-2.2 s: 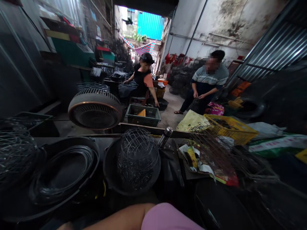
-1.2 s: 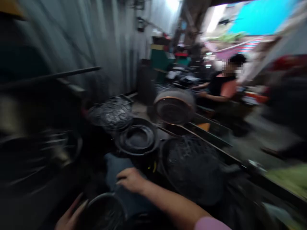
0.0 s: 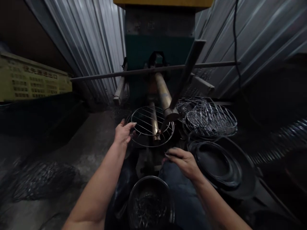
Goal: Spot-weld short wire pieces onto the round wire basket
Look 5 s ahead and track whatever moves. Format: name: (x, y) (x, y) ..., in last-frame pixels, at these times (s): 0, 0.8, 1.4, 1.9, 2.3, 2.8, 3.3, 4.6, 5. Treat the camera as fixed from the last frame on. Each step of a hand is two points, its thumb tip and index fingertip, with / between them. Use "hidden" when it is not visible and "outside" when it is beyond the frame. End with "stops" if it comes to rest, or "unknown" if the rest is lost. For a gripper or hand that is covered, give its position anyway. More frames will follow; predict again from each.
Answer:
short wire piece: (166, 155) (160, 138) (161, 134) (161, 134) (161, 136) hidden hidden hidden hidden
short wire piece: hidden hidden hidden hidden hidden hidden hidden (168, 146) (159, 138)
left hand: (137, 123)/(130, 119) (142, 128)/(135, 125) (143, 125)/(137, 123) (143, 124)/(136, 123) (143, 124)/(136, 123) (141, 122)/(135, 120) (141, 122)/(133, 121) (143, 128)/(135, 127) (143, 128)/(135, 125)
right hand: (168, 156)/(165, 155) (161, 141)/(158, 138) (162, 137)/(159, 136) (162, 136)/(160, 136) (164, 137)/(161, 136) (154, 205)/(152, 204) (159, 204)/(151, 199) (171, 149)/(167, 148) (162, 141)/(160, 138)

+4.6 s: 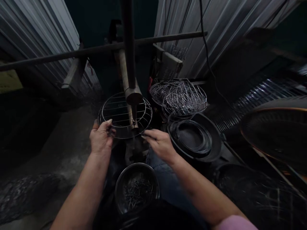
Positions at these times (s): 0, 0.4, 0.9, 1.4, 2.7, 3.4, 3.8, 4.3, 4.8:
round wire basket: (126, 115) (121, 114) (123, 113) (124, 113) (121, 118) (120, 115) (121, 115) (124, 114) (124, 112)
short wire piece: (141, 134) (133, 127) (134, 126) (134, 124) hidden hidden hidden hidden hidden
short wire piece: hidden hidden hidden hidden (137, 137) (132, 126) (133, 127) (134, 125) (134, 124)
left hand: (113, 120)/(104, 120) (111, 120)/(103, 119) (112, 119)/(105, 119) (113, 117)/(105, 117) (107, 125)/(97, 126) (110, 120)/(101, 120) (111, 120)/(102, 119) (113, 117)/(104, 118) (113, 116)/(103, 117)
right hand: (145, 136)/(141, 136) (136, 130)/(133, 128) (136, 128)/(135, 128) (135, 125)/(134, 126) (140, 140)/(138, 139) (133, 128)/(133, 128) (134, 129)/(134, 129) (136, 127)/(135, 127) (136, 126)/(135, 127)

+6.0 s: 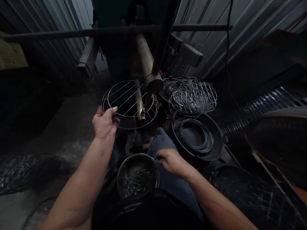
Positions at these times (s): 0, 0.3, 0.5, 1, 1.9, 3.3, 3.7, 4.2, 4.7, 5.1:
round wire basket: (130, 104) (134, 104) (134, 104) (131, 102) (133, 101) (132, 108) (127, 112) (133, 108) (130, 107) (131, 103)
short wire piece: hidden (146, 135) (146, 119) (144, 115) (144, 115) hidden hidden hidden hidden hidden
short wire piece: hidden hidden hidden hidden hidden hidden (147, 170) (163, 133) (142, 121) (144, 118)
left hand: (117, 107)/(109, 107) (122, 108)/(114, 109) (123, 108)/(114, 108) (119, 105)/(112, 104) (121, 104)/(113, 104) (116, 107)/(110, 108) (114, 115)/(104, 116) (120, 113)/(111, 113) (120, 111)/(111, 110) (121, 108)/(112, 106)
right hand: (162, 160)/(154, 160) (149, 136)/(146, 136) (148, 120)/(145, 119) (144, 115)/(144, 116) (145, 117)/(144, 116) (134, 180)/(133, 177) (149, 168)/(144, 168) (164, 135)/(161, 134) (144, 121)/(142, 121) (145, 120)/(144, 121)

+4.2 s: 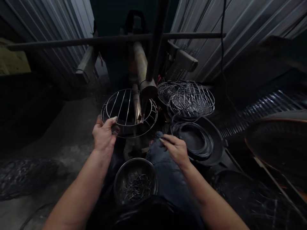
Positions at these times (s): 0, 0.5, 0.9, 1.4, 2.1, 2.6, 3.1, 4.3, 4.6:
short wire piece: (160, 137) (139, 125) (140, 122) (141, 120) (141, 121) hidden hidden hidden hidden
short wire piece: hidden hidden hidden hidden hidden hidden (164, 161) (140, 124) (141, 123)
left hand: (117, 118)/(108, 118) (117, 116)/(108, 115) (118, 113)/(109, 110) (120, 110)/(110, 110) (120, 110)/(111, 109) (115, 108)/(109, 108) (111, 114)/(103, 115) (115, 117)/(107, 114) (116, 114)/(109, 112)
right hand: (160, 140)/(158, 139) (141, 126)/(139, 125) (141, 125)/(141, 126) (142, 122)/(141, 122) (142, 119)/(141, 122) (137, 191)/(134, 187) (164, 163)/(165, 166) (141, 126)/(140, 125) (142, 125)/(141, 126)

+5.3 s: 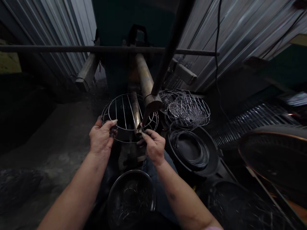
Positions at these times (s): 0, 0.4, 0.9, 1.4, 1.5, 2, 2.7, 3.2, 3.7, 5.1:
round wire basket: (130, 118) (130, 118) (131, 118) (131, 118) (128, 118) (130, 125) (134, 122) (130, 119) (131, 116) (132, 119)
short wire piece: hidden hidden hidden hidden hidden (141, 192) (145, 137) (141, 133) (141, 129) hidden
left hand: (117, 120)/(109, 118) (118, 118)/(109, 116) (118, 119)/(109, 118) (113, 116)/(104, 112) (111, 121)/(103, 116) (117, 130)/(106, 126) (123, 129)/(112, 124) (119, 125)/(107, 120) (120, 120)/(109, 117) (115, 119)/(105, 115)
right hand: (142, 132)/(141, 132) (143, 131)/(141, 131) (143, 136)/(141, 135) (133, 191)/(129, 188) (133, 201)/(132, 197) (145, 190)/(139, 192) (149, 138)/(144, 138) (143, 136)/(142, 135) (143, 130)/(142, 131) (134, 208)/(131, 204)

